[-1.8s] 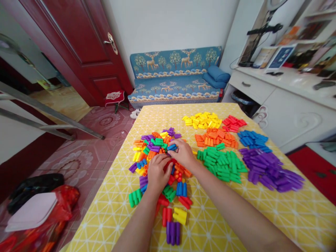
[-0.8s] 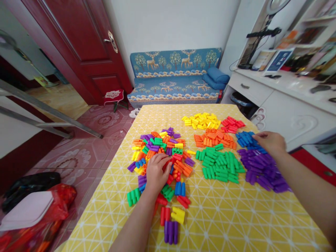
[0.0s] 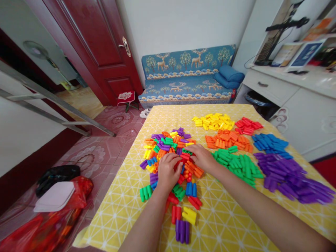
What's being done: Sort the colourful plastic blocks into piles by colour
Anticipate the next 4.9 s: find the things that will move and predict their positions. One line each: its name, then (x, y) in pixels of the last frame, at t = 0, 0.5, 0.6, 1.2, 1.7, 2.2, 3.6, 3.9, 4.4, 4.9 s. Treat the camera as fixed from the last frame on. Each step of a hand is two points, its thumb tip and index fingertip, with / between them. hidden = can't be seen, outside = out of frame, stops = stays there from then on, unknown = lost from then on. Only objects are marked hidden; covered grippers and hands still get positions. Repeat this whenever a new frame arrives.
green plastic block: (187, 151) (217, 150) (231, 149) (233, 151) hidden hidden hidden hidden hidden hidden
left hand: (182, 162)/(184, 159) (182, 162)/(184, 159) (182, 162)/(184, 160) (182, 162)/(184, 160) (182, 162)/(184, 159) (181, 162)/(184, 159) (181, 162)/(184, 159) (181, 162)/(184, 158) (180, 161)/(179, 152) (180, 163)/(181, 153)
right hand: (192, 155)/(183, 150) (215, 150)/(214, 146) (234, 150)/(232, 147) (241, 153)/(239, 151) (204, 154)/(198, 151) (192, 149)/(189, 143) (185, 139)/(183, 135) (178, 146)/(176, 137) (182, 147)/(179, 147) (185, 163)/(180, 151)

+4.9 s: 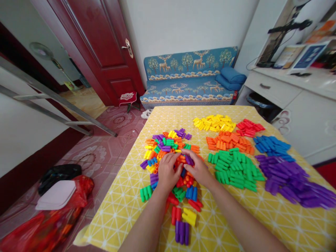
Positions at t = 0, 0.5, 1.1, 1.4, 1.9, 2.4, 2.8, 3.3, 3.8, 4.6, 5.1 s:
orange plastic block: (182, 160) (182, 160) (227, 139) (241, 139) hidden hidden hidden hidden hidden hidden hidden
red plastic block: hidden hidden (196, 167) (196, 167) (196, 167) (188, 163) (188, 159) (185, 161) (201, 146) (242, 127) (241, 128)
left hand: (181, 164)/(182, 154) (179, 163)/(181, 159) (179, 163)/(183, 161) (179, 163)/(183, 161) (179, 163)/(183, 161) (181, 163)/(183, 158) (186, 166)/(185, 159) (182, 164)/(183, 166) stops
right hand: (186, 164)/(181, 152) (184, 162)/(178, 157) (222, 139)/(222, 137) (240, 138)/(241, 135) (199, 162)/(196, 156) (187, 166)/(184, 162) (188, 161)/(186, 161) (186, 165)/(185, 154) (202, 150)/(204, 144) (245, 131)/(244, 130) (198, 170)/(192, 164)

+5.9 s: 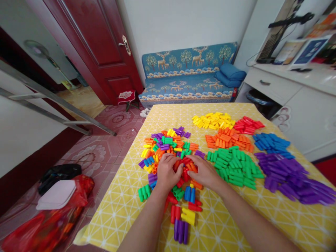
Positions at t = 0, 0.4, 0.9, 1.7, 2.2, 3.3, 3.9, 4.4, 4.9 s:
red plastic block: (186, 162) (184, 164) (186, 164) (189, 164) (188, 163) (183, 161) (188, 162) (250, 119) (247, 123)
left hand: (182, 164)/(183, 160) (183, 166)/(184, 161) (184, 167)/(185, 157) (184, 167)/(186, 159) (187, 168)/(187, 162) (185, 167)/(185, 168) (186, 169)/(188, 169) (185, 168)/(188, 167) (184, 167)/(187, 167)
right hand: (189, 170)/(186, 156) (188, 167)/(185, 158) (191, 163)/(189, 160) (193, 161)/(191, 161) (194, 162)/(192, 162) (187, 166)/(184, 161) (190, 167)/(195, 164) (246, 118)/(251, 119) (240, 123)/(240, 124)

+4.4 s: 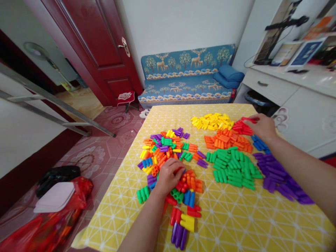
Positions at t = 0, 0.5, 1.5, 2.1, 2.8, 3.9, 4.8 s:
green plastic block: (186, 157) (186, 157) (184, 158) (185, 158) (185, 162) (184, 163) (187, 161)
right hand: (244, 119)/(249, 120) (238, 124)/(238, 125) (188, 161)/(180, 155) (187, 162)/(187, 151) (187, 166)/(181, 162) (186, 166)/(180, 162) (188, 162)/(185, 160)

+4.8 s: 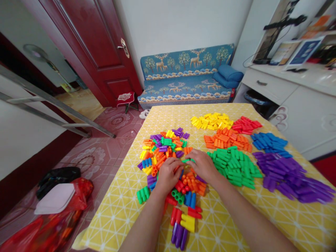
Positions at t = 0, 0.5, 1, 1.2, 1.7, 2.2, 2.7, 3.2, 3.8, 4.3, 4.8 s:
green plastic block: (187, 161) (203, 153) (217, 151) (218, 151) (223, 153) (223, 153) hidden hidden hidden hidden hidden
right hand: (188, 162)/(185, 160) (205, 153)/(203, 151) (217, 151)/(216, 150) (218, 151)/(218, 150) (221, 151)/(219, 151) (199, 165)/(196, 162) (197, 161)/(195, 159) (194, 165)/(191, 164) stops

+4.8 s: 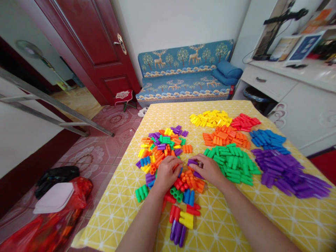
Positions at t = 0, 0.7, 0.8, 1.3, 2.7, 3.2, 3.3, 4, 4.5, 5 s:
purple plastic block: (193, 162) (193, 163) (193, 163) (193, 162) (193, 163) (193, 162) (193, 162) (223, 148) (275, 145) (280, 152)
right hand: (191, 165)/(190, 161) (190, 165)/(189, 161) (191, 165)/(190, 161) (190, 165)/(190, 161) (191, 165)/(190, 161) (191, 165)/(190, 161) (191, 165)/(190, 161) (223, 149)/(221, 145) (274, 145)/(281, 145) (283, 151)/(289, 154)

